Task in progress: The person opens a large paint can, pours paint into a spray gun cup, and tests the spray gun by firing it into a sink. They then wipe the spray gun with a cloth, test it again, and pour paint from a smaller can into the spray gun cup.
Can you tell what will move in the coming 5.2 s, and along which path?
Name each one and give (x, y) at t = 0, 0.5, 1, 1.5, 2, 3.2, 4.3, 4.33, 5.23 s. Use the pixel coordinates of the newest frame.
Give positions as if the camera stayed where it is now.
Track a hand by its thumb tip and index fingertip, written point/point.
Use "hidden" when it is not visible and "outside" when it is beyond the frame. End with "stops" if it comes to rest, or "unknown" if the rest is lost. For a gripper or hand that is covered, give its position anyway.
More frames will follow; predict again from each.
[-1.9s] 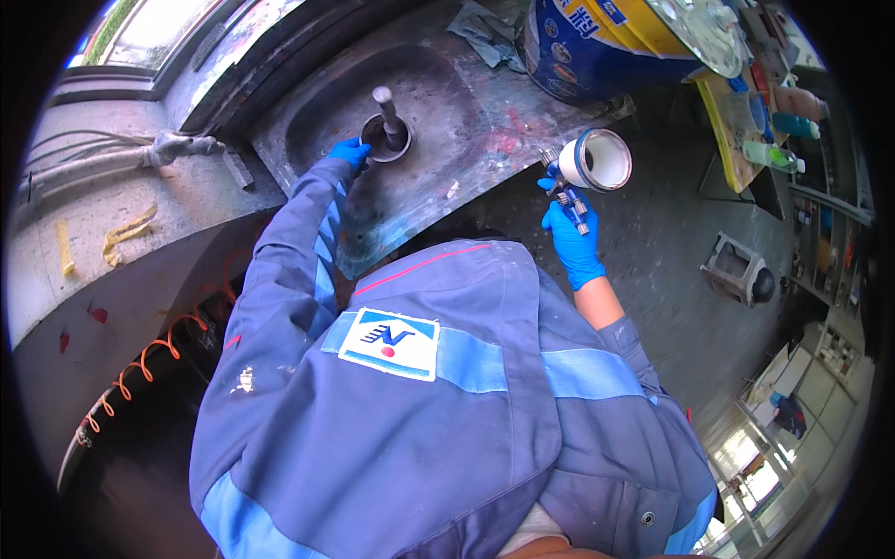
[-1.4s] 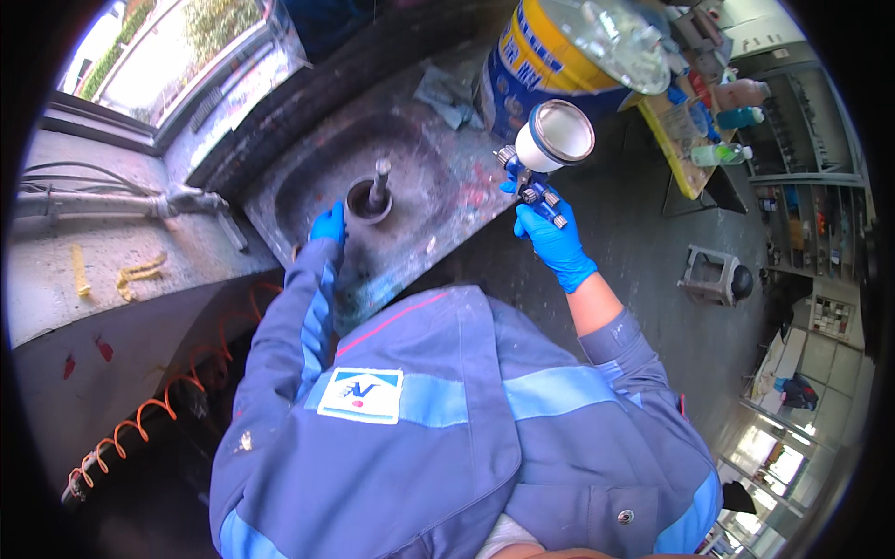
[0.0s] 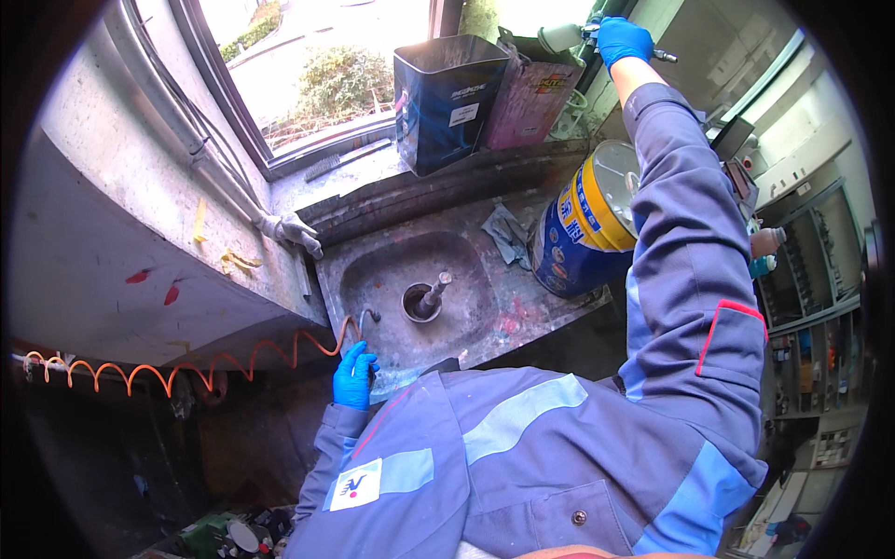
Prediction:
blue spray gun with white cup: (587, 35) (584, 34) (587, 34) (633, 76) (605, 334) (659, 389) (671, 325) (669, 324) (643, 317)
stained blue and yellow paint can: (587, 224) (587, 224) (587, 224) (587, 224) (587, 224) (574, 204) (706, 180) (708, 180) (663, 148)
round spray cup lid: hidden hidden hidden (363, 358) (536, 351) (643, 365) (642, 356) (640, 352) (623, 319)
left hand: (364, 354)/(363, 342) (366, 351)/(365, 340) (363, 354)/(366, 342) (354, 335)/(376, 334) (540, 329)/(537, 326) (612, 173)/(599, 139) (700, 334)/(713, 336) (699, 333)/(712, 335) (656, 281)/(656, 275)
right hand: (607, 28)/(609, 33) (605, 24)/(607, 29) (609, 34)/(613, 37) (616, 85)/(610, 87) (571, 343)/(577, 330) (648, 381)/(663, 376) (654, 358)/(662, 339) (653, 354)/(661, 335) (639, 319)/(643, 299)

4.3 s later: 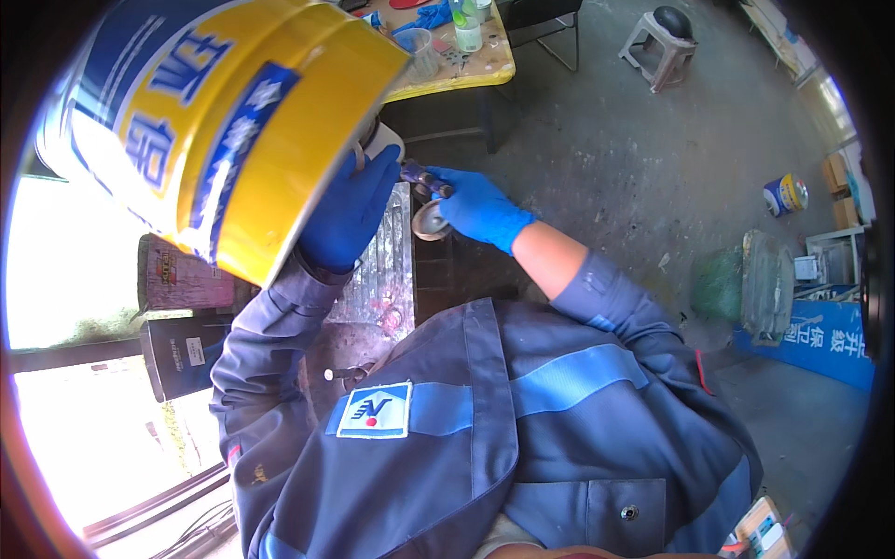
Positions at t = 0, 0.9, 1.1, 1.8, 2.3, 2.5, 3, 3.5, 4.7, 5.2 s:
blue spray gun with white cup: (408, 168) (387, 207) (372, 221) (376, 180) (550, 123) (628, 109) (708, 116) (774, 113) (811, 272) (835, 265)
stained blue and yellow paint can: (217, 123) (210, 155) (206, 154) (230, 101) outside outside outside (772, 38) (761, 236) (766, 238)
round spray cup lid: (432, 221) (379, 241) (374, 257) (394, 233) (531, 179) (607, 166) (695, 136) (762, 124) (799, 248) (822, 252)
left hand: (383, 173)/(390, 149) (325, 211)/(330, 193) (314, 227)/(318, 206) (338, 183)/(353, 157) (533, 117)/(548, 113) (637, 110)/(657, 109) (703, 88)/(698, 81) (780, 69)/(781, 74) (761, 241)/(758, 244) (788, 194)/(786, 191)
right hand: (439, 204)/(425, 178) (384, 220)/(366, 202) (378, 231)/(358, 217) (400, 215)/(374, 176) (552, 160)/(550, 121) (627, 154)/(626, 121) (709, 135)/(707, 110) (769, 128)/(773, 121) (802, 255)/(803, 263) (821, 251)/(822, 261)

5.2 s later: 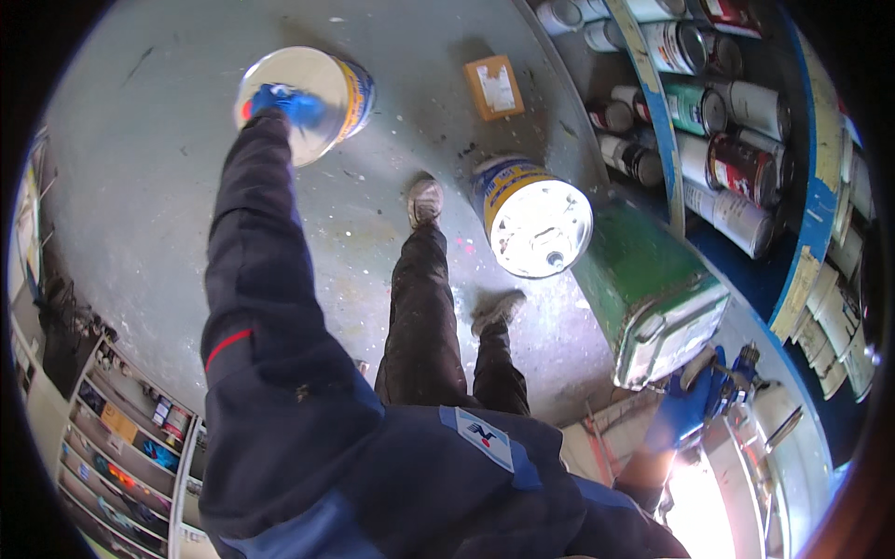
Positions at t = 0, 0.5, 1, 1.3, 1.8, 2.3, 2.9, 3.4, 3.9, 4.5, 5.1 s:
blue spray gun with white cup: (741, 384) (715, 439) (642, 509) (592, 519) (529, 521) (537, 510) (556, 498) (560, 496) (528, 505) (508, 502) (507, 498)
clean blue and yellow paint can: (303, 102) (320, 138) (485, 350) (507, 369) (500, 309) (500, 302) (500, 302) (503, 309) (504, 300) stops
round spray cup lid: (696, 369) (673, 413) (626, 482) (584, 498) (518, 498) (525, 488) (540, 478) (542, 475) (509, 484) (489, 483) (489, 480)
small red can cap: (246, 109) (246, 109) (246, 109) (246, 109) (246, 109) (246, 109) (366, 209) (421, 256) (436, 246) (434, 222) (432, 214)
left hand: (292, 88)/(281, 88) (313, 118)/(323, 118) (463, 335)/(463, 356) (501, 355)/(498, 374) (505, 301)/(506, 307) (485, 303)/(493, 299) (466, 315)/(479, 305) (470, 321)/(477, 306) (469, 304)/(479, 297) (481, 303)/(487, 292) (472, 298)/(478, 289)
right hand: (694, 365)/(710, 353) (683, 415)/(694, 401) (633, 489)/(642, 483) (589, 504)/(596, 500) (525, 503)/(530, 499) (531, 492)/(536, 489) (546, 481)/(552, 476) (548, 478)/(555, 473) (514, 486)/(522, 482) (495, 486)/(502, 482) (494, 483)/(501, 479)

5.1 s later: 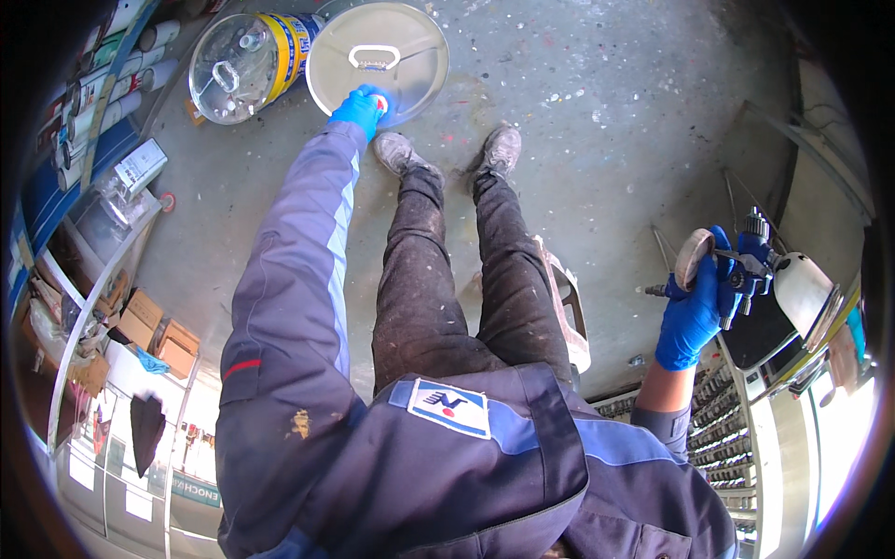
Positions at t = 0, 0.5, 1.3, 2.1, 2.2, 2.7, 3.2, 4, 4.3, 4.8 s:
blue spray gun with white cup: (762, 273) (762, 266) (765, 262) (762, 263) (761, 263) (760, 261) (756, 262) (754, 260) (758, 257) (760, 250)
round spray cup lid: (692, 259) (693, 253) (694, 250) (696, 250) (695, 250) (695, 247) (692, 251) (688, 250) (692, 246) (693, 240)
left hand: (379, 108)/(377, 96) (381, 110)/(369, 98) (385, 101)/(386, 98) (376, 104)/(383, 94) (377, 104)/(381, 95) (375, 106)/(380, 99) (386, 101)/(388, 97) (368, 100)/(354, 106) (388, 107)/(376, 111) (383, 106)/(380, 113)
right hand: (707, 258)/(719, 236) (709, 251)/(718, 227) (712, 248)/(720, 225) (711, 248)/(722, 226) (710, 247)/(719, 225) (711, 245)/(721, 225) (706, 250)/(716, 229) (701, 247)/(708, 227) (706, 244)/(716, 224) (706, 239)/(717, 218)

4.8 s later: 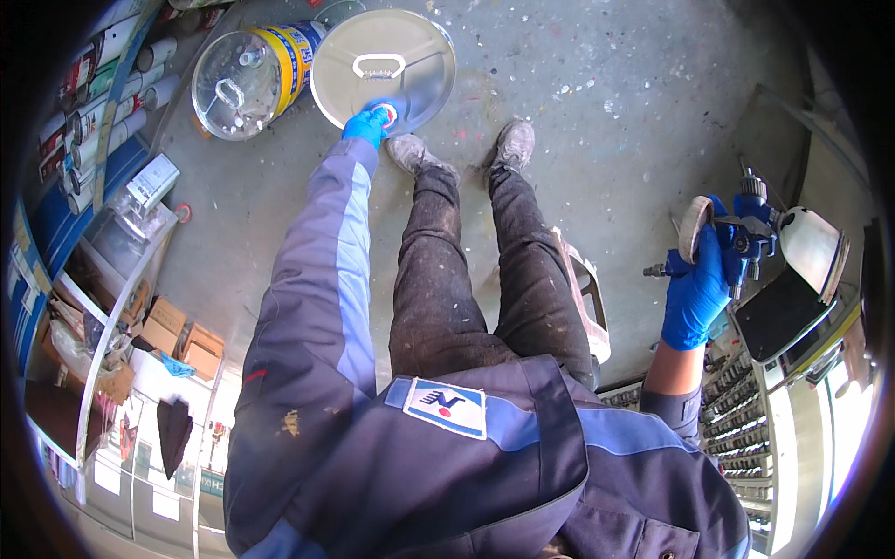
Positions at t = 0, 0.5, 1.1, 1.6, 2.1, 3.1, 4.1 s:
blue spray gun with white cup: (762, 238) (774, 263) (780, 276) (757, 354) hidden hidden (810, 336)
round spray cup lid: (694, 229) (703, 243) (712, 251) (689, 318) (700, 514) (721, 558) (748, 316)
small red can cap: (386, 115) (385, 112) (395, 115) (403, 118) (423, 115) hidden (254, 108)
left hand: (387, 110)/(384, 117) (391, 103)/(394, 113) (407, 91)/(415, 99) (408, 114)/(412, 122) (432, 105)/(439, 109) (431, 128)/(432, 126) (265, 103)/(246, 115)
right hand: (707, 228)/(718, 206) (717, 243)/(729, 221) (728, 250)/(741, 228) (705, 320)/(718, 297) (722, 504)/(759, 450) outside/(812, 458) (752, 308)/(760, 266)

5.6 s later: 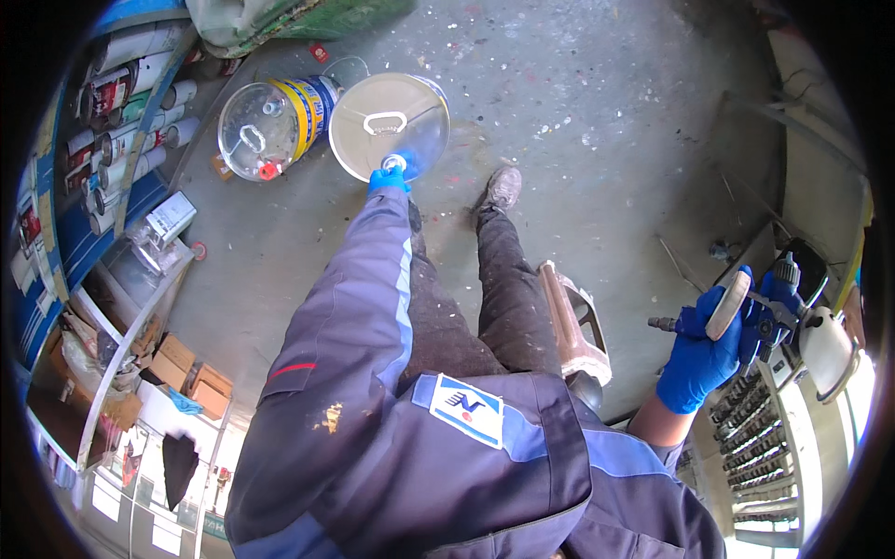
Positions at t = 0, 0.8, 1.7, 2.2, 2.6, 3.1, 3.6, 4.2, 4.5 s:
blue spray gun with white cup: (780, 319) (777, 320) (727, 280) (736, 363) (720, 431) (769, 382) hidden hidden hidden
clean blue and yellow paint can: (390, 127) (390, 127) (390, 127) (394, 128) (394, 123) (394, 134) outside hidden hidden
round spray cup lid: (727, 305) (724, 305) (650, 272) (663, 329) (673, 388) (753, 355) hidden hidden hidden
left hand: (397, 163)/(398, 172) (366, 182)/(363, 189) (293, 160)/(283, 160) (408, 127)/(400, 112) (396, 121)/(400, 117) (372, 118)/(374, 113) outside unknown
right hand: (727, 298)/(737, 267) (723, 298)/(731, 272) (649, 268)/(648, 259) (671, 328)/(682, 298) (685, 398)/(702, 383) (757, 366)/(767, 357) unknown

